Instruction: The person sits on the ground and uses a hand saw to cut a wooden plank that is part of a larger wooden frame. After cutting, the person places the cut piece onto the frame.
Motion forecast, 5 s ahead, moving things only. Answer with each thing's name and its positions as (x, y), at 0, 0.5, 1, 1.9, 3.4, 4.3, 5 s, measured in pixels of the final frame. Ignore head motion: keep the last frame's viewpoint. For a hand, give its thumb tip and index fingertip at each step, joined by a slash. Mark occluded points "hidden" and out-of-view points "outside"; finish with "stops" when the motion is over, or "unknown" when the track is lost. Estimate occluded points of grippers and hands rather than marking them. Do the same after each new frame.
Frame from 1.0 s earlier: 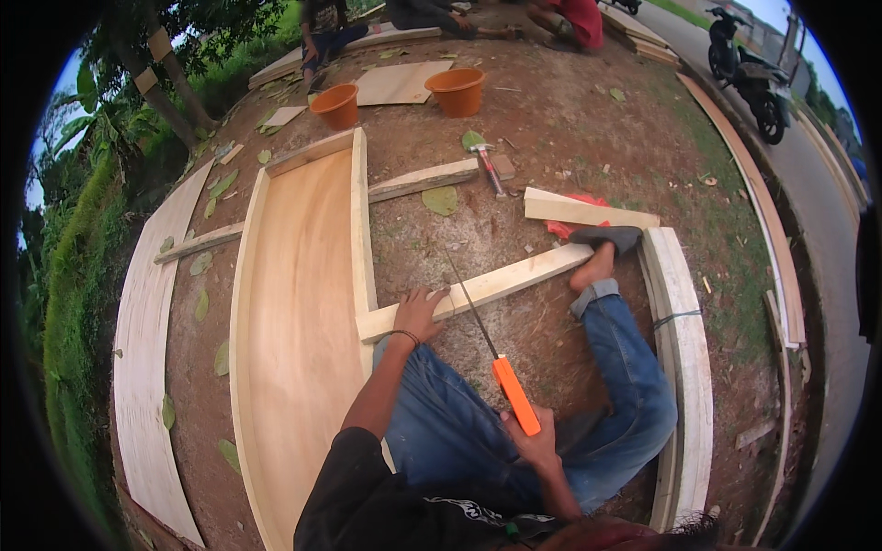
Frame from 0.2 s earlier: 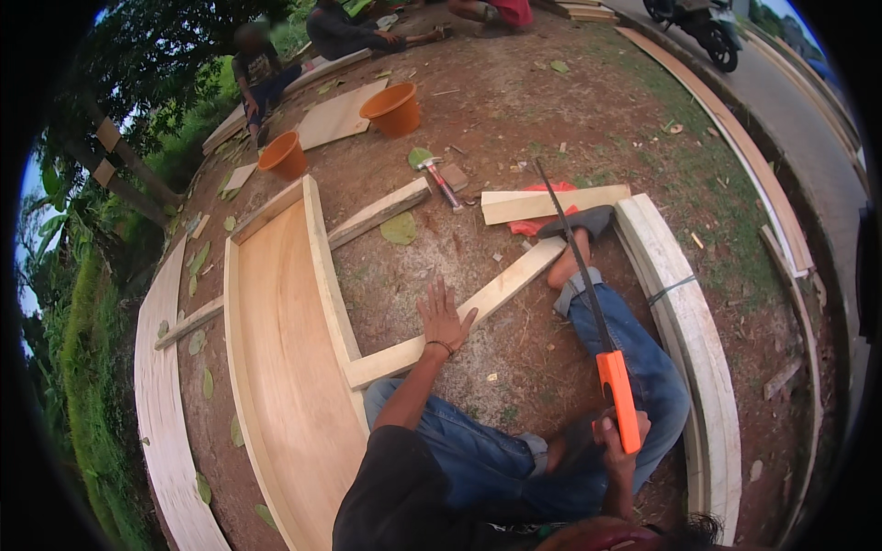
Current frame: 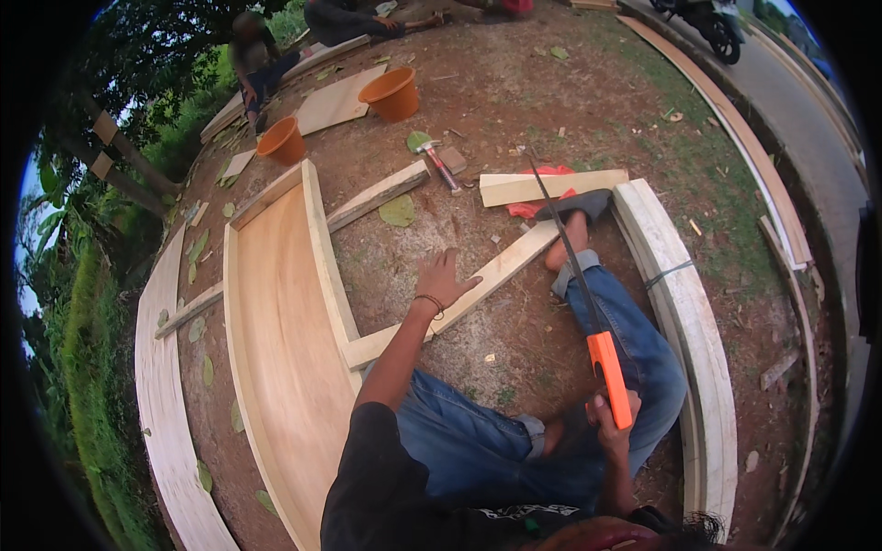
hand saw with orange handle: (598, 331) (622, 358) (643, 344) (637, 344) (609, 337) stops
longer wooden plank piece: (499, 270) (487, 263) (498, 290) (501, 293) (279, 344) stops
left hand: (479, 284)/(453, 253) (451, 308)/(428, 288) (466, 343)/(452, 338) (480, 306)/(509, 307) (298, 308)/(312, 316) (279, 300)/(261, 326) (284, 274)/(251, 274)
right hand: (595, 398)/(596, 408) (608, 415)/(606, 425) (616, 403)/(613, 411) (627, 401)/(625, 405) (628, 388)/(627, 406) stops

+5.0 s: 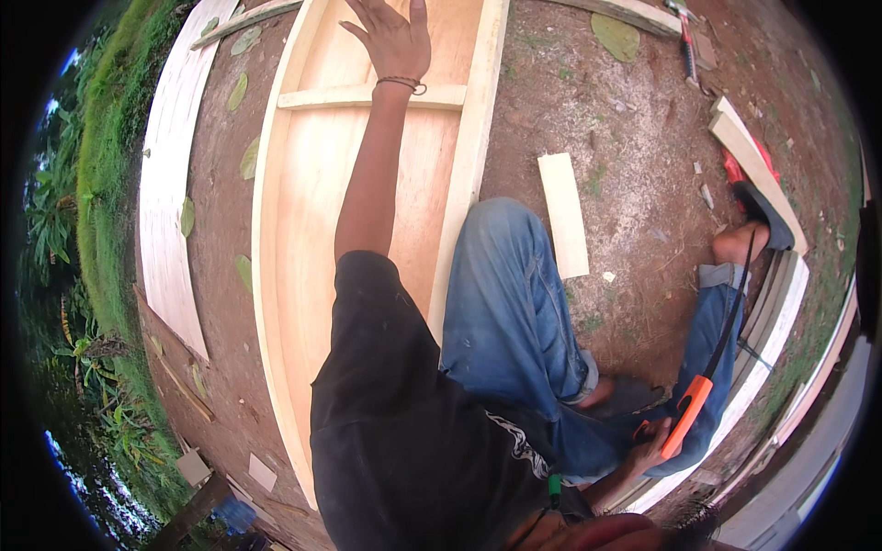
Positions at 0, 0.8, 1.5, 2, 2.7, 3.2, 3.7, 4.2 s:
hand saw with orange handle: (707, 375) (685, 343) (624, 301) (620, 295) (621, 229) stops
short wooden plank piece: (564, 215) (564, 215) (564, 215) (564, 215) (564, 215) (560, 195) (324, 202) (319, 166)
left hand: (428, 7)/outside (456, 52)/(439, 30) (460, 74)/(453, 86) (463, 74)/(453, 78) (462, 85)/(454, 81) (421, 126)/(402, 79) (282, 250)/(262, 246) (283, 258)/(267, 260)
right hand: (671, 418)/(659, 428) (653, 388)/(644, 401) (586, 351)/(599, 350) (593, 351)/(601, 341) (571, 252)/(595, 220) (579, 233)/(595, 201) (393, 215)/(373, 174) (398, 196)/(395, 162)

